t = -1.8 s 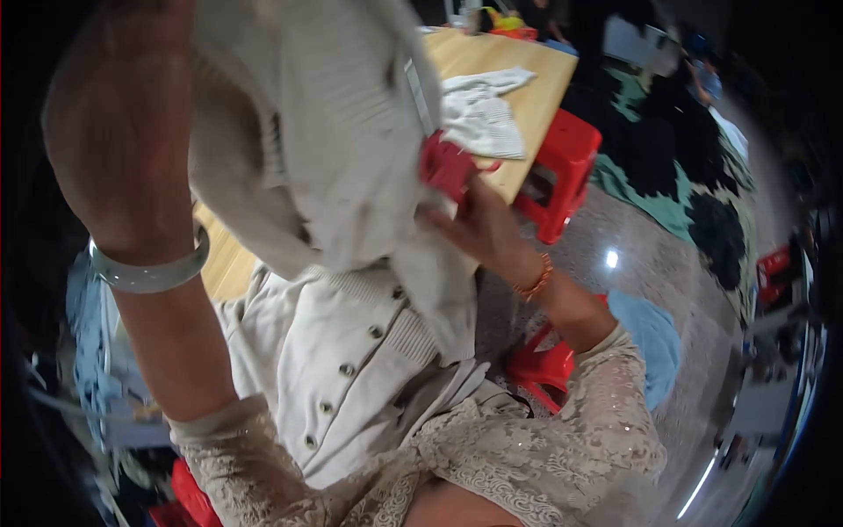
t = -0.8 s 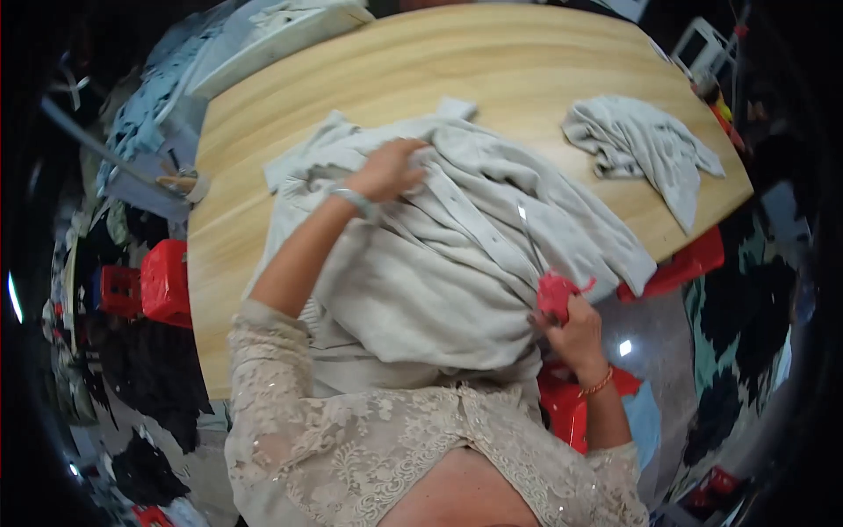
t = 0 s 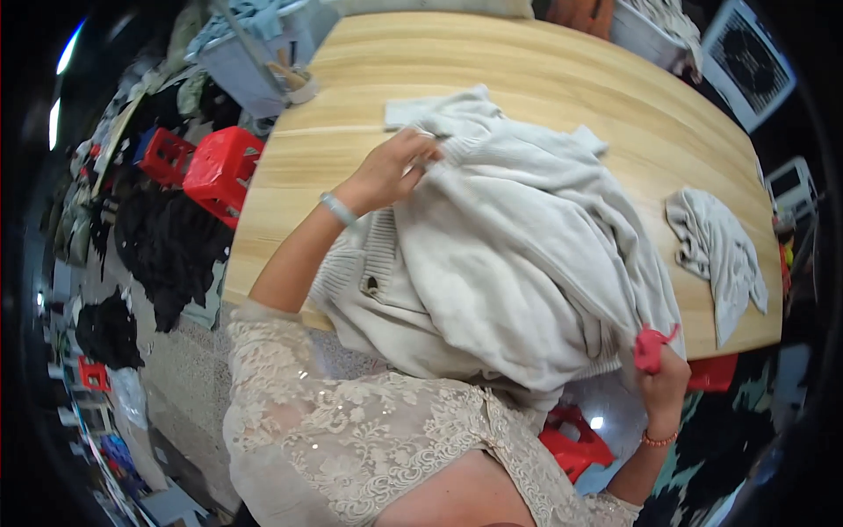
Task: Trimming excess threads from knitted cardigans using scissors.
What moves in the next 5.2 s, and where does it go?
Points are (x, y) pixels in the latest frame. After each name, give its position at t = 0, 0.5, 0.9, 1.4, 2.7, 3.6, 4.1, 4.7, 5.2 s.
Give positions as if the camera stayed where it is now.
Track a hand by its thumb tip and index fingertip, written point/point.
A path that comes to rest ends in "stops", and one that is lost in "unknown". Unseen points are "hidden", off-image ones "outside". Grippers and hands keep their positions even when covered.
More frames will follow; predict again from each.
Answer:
red-handled thread trimming tool: (647, 343) (604, 330) (502, 276) (546, 319) (586, 371) (623, 332) (595, 376) (597, 416) (594, 331)
light grey buttoned knit cardigan: (514, 250) (506, 260) (498, 248) (505, 252) (547, 269) (566, 280) (560, 285) (522, 256) (524, 258)
left hand: (416, 166)/(439, 153) (418, 217)/(419, 202) (413, 220)/(413, 211) (456, 241)/(458, 228) (539, 301)/(554, 280) (539, 285)/(565, 273) (552, 303)/(563, 292) (570, 330)/(579, 321) (445, 218)/(479, 195)
right hand: (648, 352)/(652, 342) (612, 347)/(617, 320) (526, 313)/(531, 293) (557, 350)/(566, 330) (586, 396)/(593, 374) (619, 352)/(629, 338) (588, 397)/(601, 382) (587, 429)/(597, 416) (573, 358)/(609, 318)

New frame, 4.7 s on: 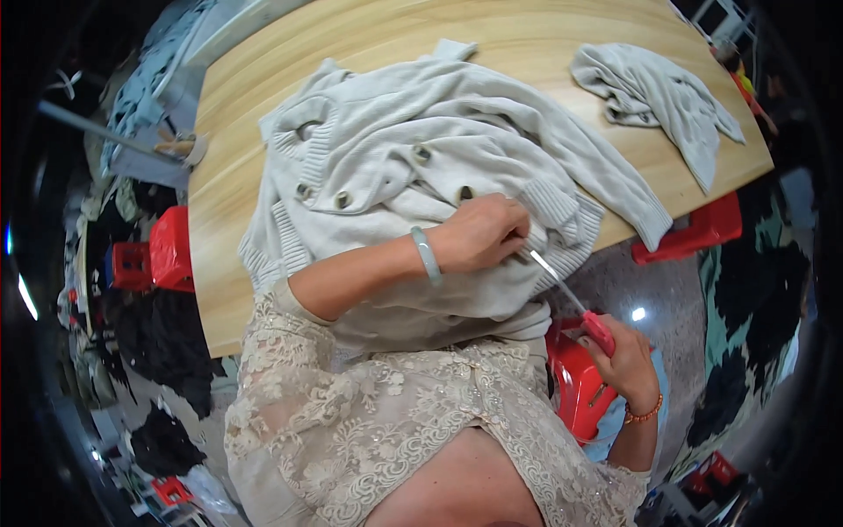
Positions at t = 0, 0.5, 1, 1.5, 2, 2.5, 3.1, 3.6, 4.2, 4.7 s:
red-handled thread trimming tool: (590, 321) (539, 232) (598, 68) (539, 168) (425, 146) (693, 220) (631, 189) (599, 223) (543, 184) (578, 233)
light grey buttoned knit cardigan: (421, 191) (423, 192) (413, 176) (423, 190) (378, 194) (363, 228) (438, 178) (428, 181) (418, 186) (394, 189)
left hand: (512, 241)/(516, 228) (338, 193)/(357, 156) (311, 27)/(314, 12) (358, 150)/(367, 117) (267, 109)/(269, 75) (174, 225)/(178, 217) (498, 208)/(514, 168) (533, 221)/(540, 182) (540, 223)/(549, 183) (495, 211)/(500, 173)
right hand: (583, 341)/(590, 322) (530, 270)/(548, 211) (596, 91)/(601, 73) (541, 183)/(549, 169) (440, 199)/(451, 168) (677, 262)/(665, 233) (635, 213)/(652, 206) (606, 252)/(614, 229) (563, 215)/(567, 189) (589, 259)/(587, 232)

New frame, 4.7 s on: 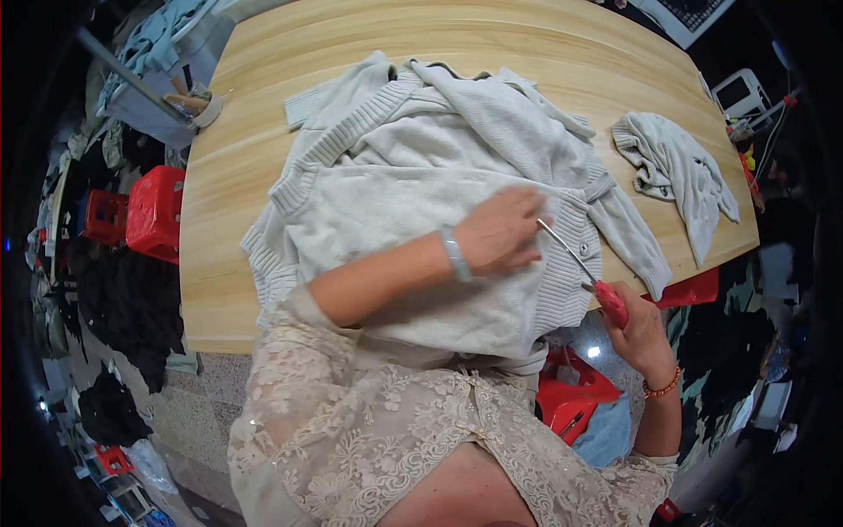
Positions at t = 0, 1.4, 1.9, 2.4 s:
red-handled thread trimming tool: (602, 291) (530, 247) (507, 306) (593, 233)
light grey buttoned knit cardigan: (435, 211) (470, 187) (499, 198) (568, 142)
left hand: (530, 256)/(543, 221) (399, 104)/(383, 88) (432, 77)/(427, 70) unknown
right hand: (606, 315)/(610, 292) (539, 265)/(539, 241) (531, 321)/(516, 292) (591, 256)/(607, 200)

